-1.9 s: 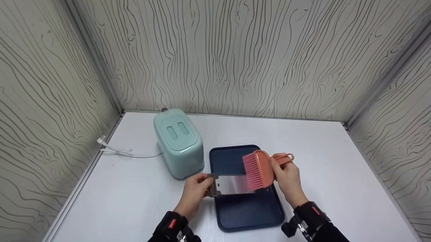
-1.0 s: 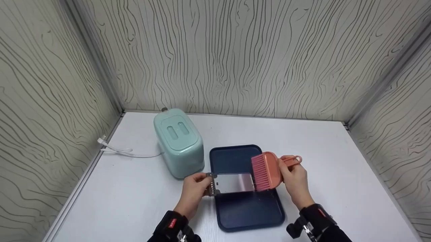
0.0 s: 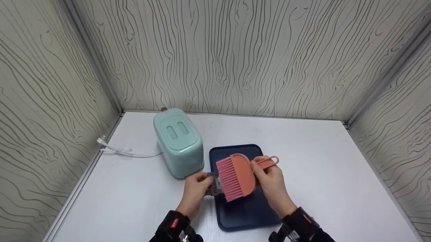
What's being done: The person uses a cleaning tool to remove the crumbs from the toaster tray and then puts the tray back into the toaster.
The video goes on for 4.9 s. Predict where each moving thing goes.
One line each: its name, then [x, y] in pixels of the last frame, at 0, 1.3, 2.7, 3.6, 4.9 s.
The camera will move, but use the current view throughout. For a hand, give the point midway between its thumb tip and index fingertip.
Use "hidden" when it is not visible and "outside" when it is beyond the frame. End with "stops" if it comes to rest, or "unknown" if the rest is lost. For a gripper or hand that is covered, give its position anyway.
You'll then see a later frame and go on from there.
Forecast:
orange hand brush with pink bristles: [239, 175] [257, 177] [269, 176] [262, 167] [263, 179]
metal toaster crumb tray: [218, 184] [229, 182] [228, 180] [228, 181] [226, 178]
right hand: [257, 167] [272, 170] [285, 170] [280, 168] [284, 176]

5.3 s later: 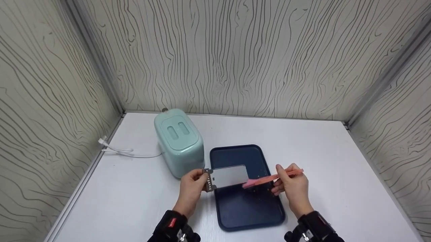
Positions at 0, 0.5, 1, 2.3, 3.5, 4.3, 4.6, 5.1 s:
orange hand brush with pink bristles: [265, 179] [266, 180] [274, 171] [233, 160] [260, 163] [264, 163] [265, 163] [266, 156]
metal toaster crumb tray: [226, 177] [227, 177] [227, 179] [234, 184] [232, 183] stops
right hand: [285, 177] [287, 177] [291, 168] [248, 157] [274, 159] [277, 160] [279, 160] [281, 155]

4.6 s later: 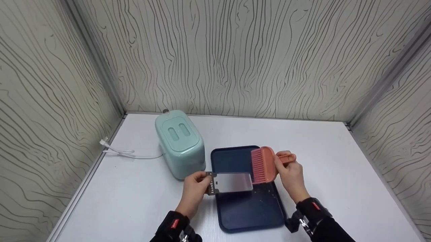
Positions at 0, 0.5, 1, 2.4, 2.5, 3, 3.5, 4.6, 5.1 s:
orange hand brush with pink bristles: [266, 165] [266, 158] [247, 156] [246, 167] [249, 167] [259, 168] [261, 168] [266, 168] [256, 163]
right hand: [280, 162] [282, 157] [264, 153] [261, 163] [263, 163] [273, 164] [274, 165] [280, 165] [271, 160]

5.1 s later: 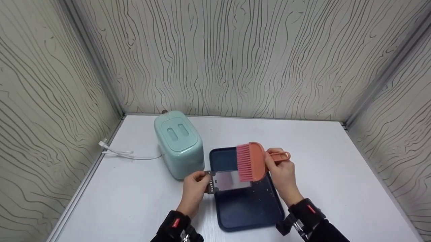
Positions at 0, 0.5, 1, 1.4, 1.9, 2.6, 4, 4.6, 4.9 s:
orange hand brush with pink bristles: [254, 161] [233, 172] [235, 176] [243, 175] [257, 174] [263, 176] [256, 171] [257, 179] [259, 181]
metal toaster crumb tray: [228, 181] [212, 183] [213, 183] [220, 181] [226, 180] stops
right hand: [269, 158] [249, 166] [250, 169] [258, 168] [272, 169] [277, 171] [276, 170] [279, 176] [280, 177]

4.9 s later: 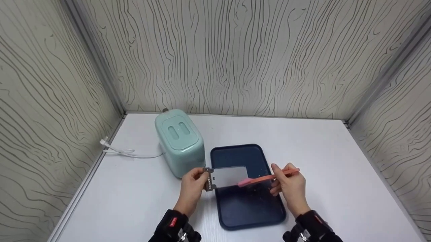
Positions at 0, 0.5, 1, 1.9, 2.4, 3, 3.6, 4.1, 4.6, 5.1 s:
orange hand brush with pink bristles: [260, 179] [261, 179] [263, 181] [271, 170] [281, 164] [295, 163] [308, 172] [310, 175] stops
right hand: [281, 176] [283, 177] [284, 178] [294, 169] [304, 164] [316, 165] [327, 172] [327, 176] [324, 179] [325, 182]

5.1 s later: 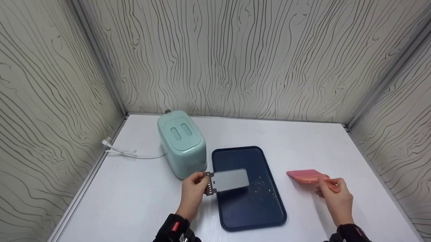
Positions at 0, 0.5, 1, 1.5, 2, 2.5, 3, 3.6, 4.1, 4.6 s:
right hand: [326, 184] [326, 192] [327, 196] [323, 202] [318, 205] [316, 207] [315, 207] [316, 202] [317, 200] [320, 193]

